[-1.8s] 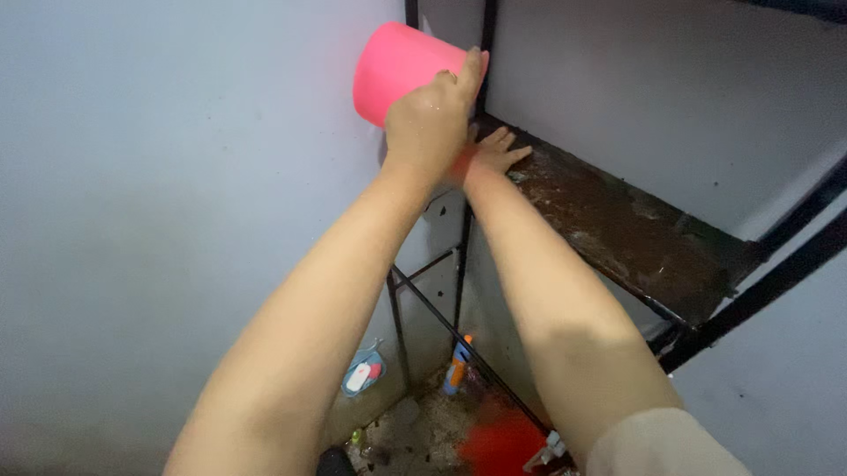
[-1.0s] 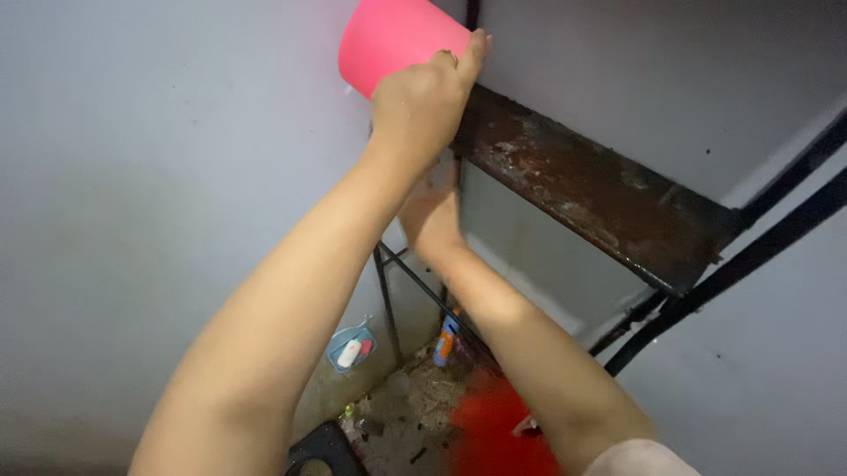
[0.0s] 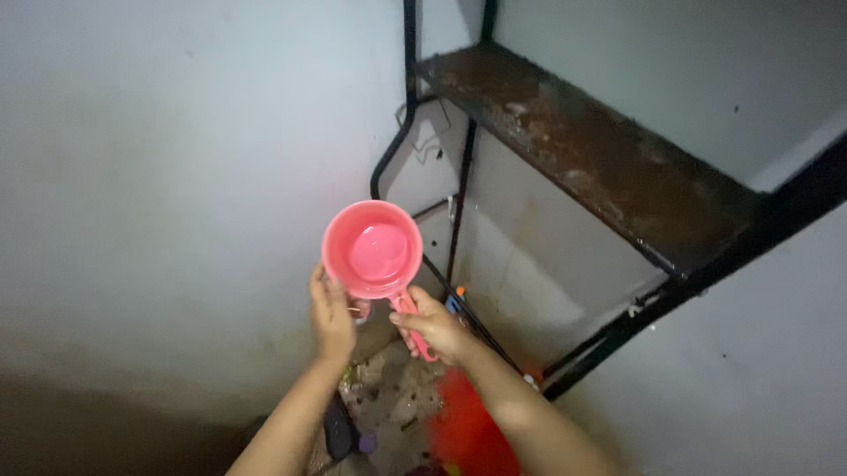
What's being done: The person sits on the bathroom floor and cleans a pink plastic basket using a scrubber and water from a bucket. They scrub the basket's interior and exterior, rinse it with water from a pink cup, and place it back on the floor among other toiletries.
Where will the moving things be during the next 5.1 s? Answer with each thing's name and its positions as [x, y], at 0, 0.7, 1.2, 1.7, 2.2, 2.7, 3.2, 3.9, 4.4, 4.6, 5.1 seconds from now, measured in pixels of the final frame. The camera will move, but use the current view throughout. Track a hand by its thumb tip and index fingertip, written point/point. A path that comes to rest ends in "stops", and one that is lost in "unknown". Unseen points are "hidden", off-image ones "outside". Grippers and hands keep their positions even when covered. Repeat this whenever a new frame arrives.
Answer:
pink water dipper: [373, 250] [344, 390] outside outside hidden hidden hidden hidden hidden hidden hidden
left hand: [337, 276]/[328, 259] [362, 468]/[347, 463] outside outside unknown
right hand: [393, 312]/[394, 303] [432, 462]/[421, 437] outside outside unknown

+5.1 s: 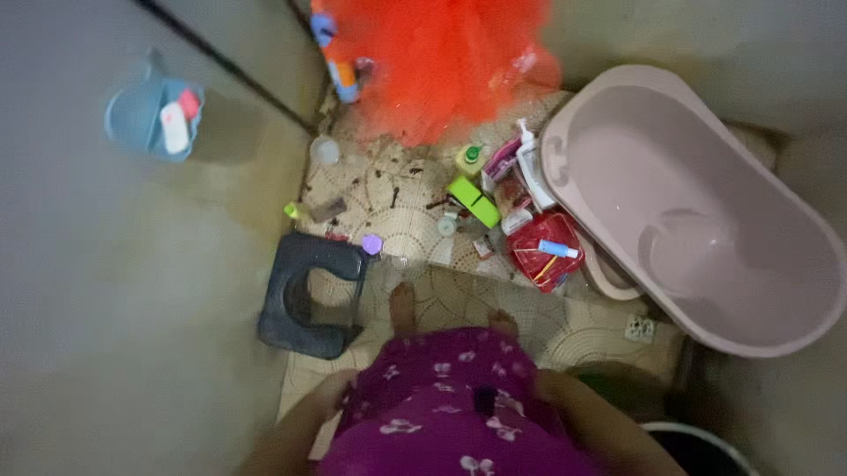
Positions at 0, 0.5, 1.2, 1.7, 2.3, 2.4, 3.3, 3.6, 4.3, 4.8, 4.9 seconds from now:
black plastic stool: [312, 295] [312, 295] [295, 252] [315, 284] hidden hidden hidden hidden hidden hidden hidden
red square lid: [545, 250] [545, 250] [545, 250] [545, 250] [554, 261] [555, 260] [502, 270] [501, 267] [416, 207] [358, 189] [358, 189]
small blue tube: [557, 249] [557, 249] [557, 249] [557, 249] [561, 266] [564, 263] [511, 278] [509, 271] [434, 209] [370, 186] [370, 186]
green divided organizer: [474, 202] [474, 202] [474, 202] [474, 202] [474, 202] [474, 202] [474, 202] [474, 202] [479, 216] [467, 219] [446, 205]
pink perforated basket: [507, 172] [507, 172] [507, 172] [507, 172] [507, 172] [507, 172] [507, 172] [507, 172] [507, 172] [519, 198] [510, 205]
left hand: [364, 374]/[373, 380] [429, 318]/[424, 317] [439, 300]/[435, 295] [441, 303]/[436, 300] [425, 284]/[428, 282] [462, 267]/[468, 262] [489, 244]/[490, 241] [485, 242]/[486, 240] [395, 184]/[392, 174] [465, 204]/[473, 200] [443, 186]/[448, 183]
right hand: [523, 358]/[527, 356] [468, 309]/[476, 297] [511, 289]/[524, 278] [517, 292]/[523, 282] [523, 288]/[528, 283] [525, 287]/[528, 284] [504, 286]/[519, 274] [503, 282]/[515, 272] [488, 242]/[510, 228] [478, 228]/[496, 218] [485, 234]/[506, 218]

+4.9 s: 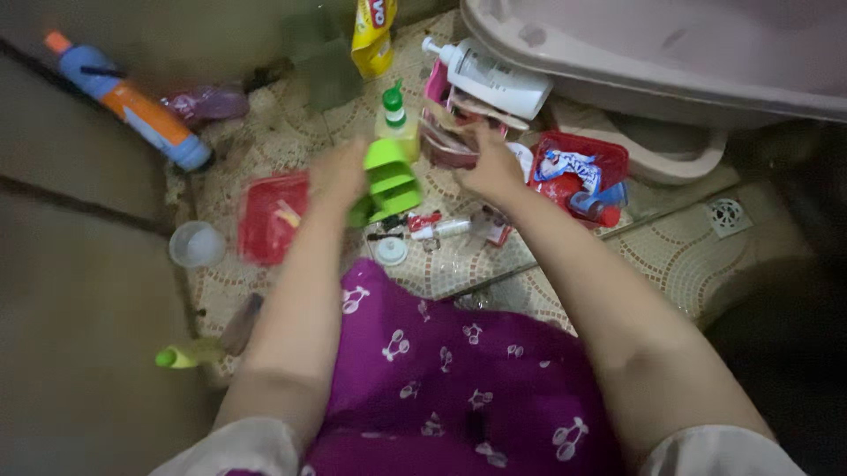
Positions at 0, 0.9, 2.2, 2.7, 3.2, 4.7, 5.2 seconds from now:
green divided organizer: [381, 181] [308, 180] stops
pink perforated basket: [461, 122] [445, 157] [445, 157] [429, 157] [429, 113] [452, 136] [401, 139]
white pump bottle: [498, 82] [478, 132] [608, 167] [590, 179] stops
gold cosmetic tube: [450, 123] [424, 140] [384, 127] [324, 177] hidden [348, 234] [348, 234]
left hand: [358, 158]/[361, 151] [441, 192]/[424, 159] [394, 124]/[383, 137] [328, 167]/[296, 168] [373, 130]/[398, 133] [413, 135]/[410, 123] [447, 210]/[434, 191]
right hand: [459, 174]/[470, 131] [459, 193]/[454, 180] [558, 158]/[583, 126] [456, 174]/[459, 171] [471, 139]/[465, 124] [513, 85]/[494, 105] [461, 117]/[468, 100]

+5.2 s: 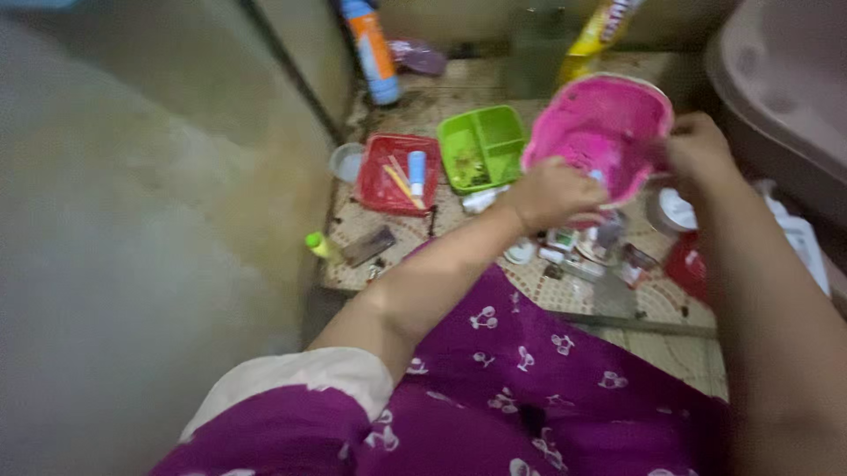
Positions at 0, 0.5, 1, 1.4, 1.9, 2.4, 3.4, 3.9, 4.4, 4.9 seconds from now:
pink perforated basket: [598, 139] [611, 161] [617, 146] [607, 172] [588, 168] [584, 162] [584, 162] [590, 159] [614, 148] [650, 149]
dark rectangular scrubber: [369, 246] [369, 246] [369, 246] [369, 246] [373, 239] [376, 234] [595, 167] [624, 182] [640, 181] [608, 191]
left hand: [598, 225]/[594, 202] [572, 210]/[565, 155] [556, 184]/[533, 144] [565, 209]/[554, 128] [480, 176]/[468, 159] [376, 261]/[382, 232] [583, 162]/[574, 147] [566, 171]/[535, 148] [550, 186]/[543, 168] [566, 200]/[568, 192]
right hand: [646, 146]/[659, 134] [659, 170]/[658, 161] [643, 172]/[668, 144] [650, 184]/[645, 180] [646, 176]/[683, 152] [637, 232]/[651, 212] [628, 163]/[609, 166] [607, 206]/[603, 187] [621, 189]/[662, 172] [596, 202]/[603, 186]

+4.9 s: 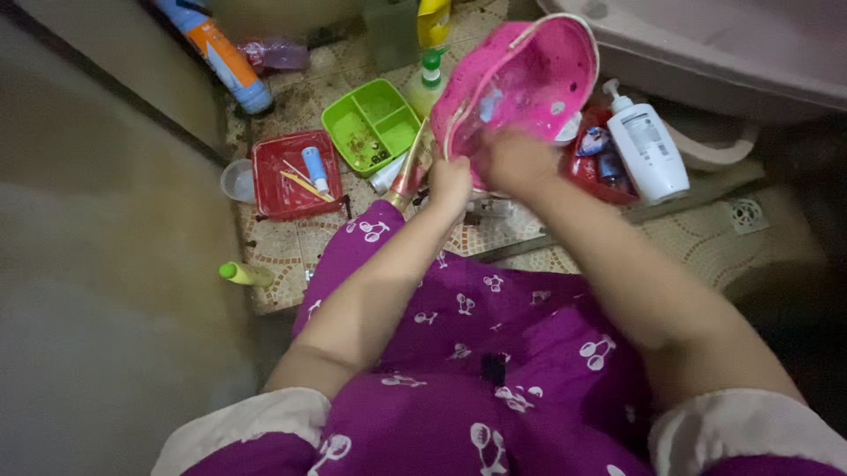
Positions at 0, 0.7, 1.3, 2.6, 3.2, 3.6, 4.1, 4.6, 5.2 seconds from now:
pink perforated basket: [516, 95] [548, 116] [527, 139] [502, 145] [486, 157] [488, 142] [494, 120] [501, 167] [486, 160]
dark rectangular scrubber: [482, 145] [518, 144] [484, 172] [490, 151] [528, 116] [521, 113] [497, 118] [546, 108] [512, 97]
left hand: [463, 163]/[464, 155] [472, 149]/[459, 127] [448, 134]/[445, 121] [472, 133]/[461, 152] [469, 128]/[447, 153] [474, 113]/[464, 142] [475, 107]/[460, 141] [485, 131]/[462, 158] [477, 121]/[459, 148]
right hand: [485, 157]/[487, 140] [507, 161]/[518, 141] [475, 198]/[487, 168] [489, 183]/[481, 141] [518, 123]/[535, 90] [511, 123]/[537, 87] [485, 148]/[501, 103] [534, 118]/[549, 90] [506, 120]/[520, 86]

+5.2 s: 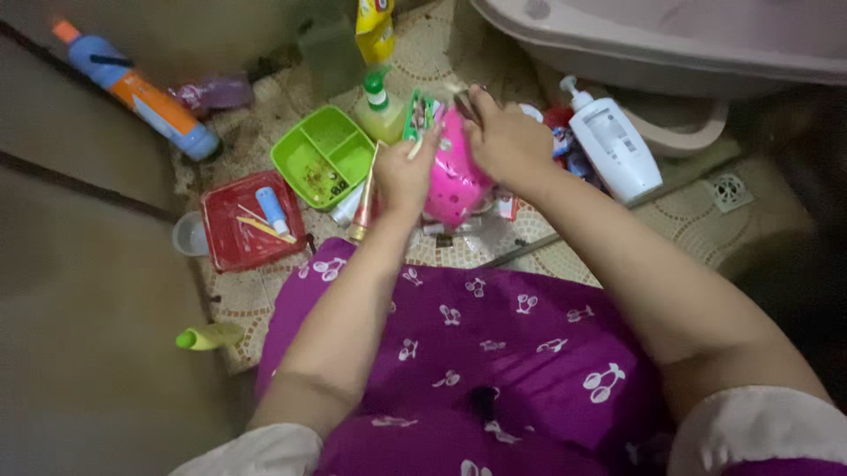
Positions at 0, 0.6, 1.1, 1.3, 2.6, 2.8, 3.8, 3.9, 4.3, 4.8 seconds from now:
pink perforated basket: [455, 169] [459, 164] [460, 135] [450, 154] [452, 125] [459, 140] [429, 111] [424, 102] [431, 103] [476, 140]
dark rectangular scrubber: [467, 106] [482, 108] [449, 136] [487, 120] [462, 120] [504, 100] [456, 133] [460, 106] [456, 117] [524, 64]
left hand: [441, 131]/[428, 160] [442, 135]/[425, 164] [421, 124]/[415, 161] [419, 125]/[417, 162] [393, 133]/[418, 123] [403, 136]/[423, 130] [402, 118]/[424, 135] [416, 120]/[430, 135] [420, 118]/[426, 138] [440, 130]/[447, 143]
right hand: [469, 127]/[479, 90] [482, 133]/[490, 98] [445, 173]/[446, 132] [475, 134]/[483, 99] [461, 146]/[471, 105] [493, 112]/[506, 82] [452, 169]/[436, 124] [455, 146]/[453, 95] [447, 152]/[448, 102] [524, 78]/[539, 50]

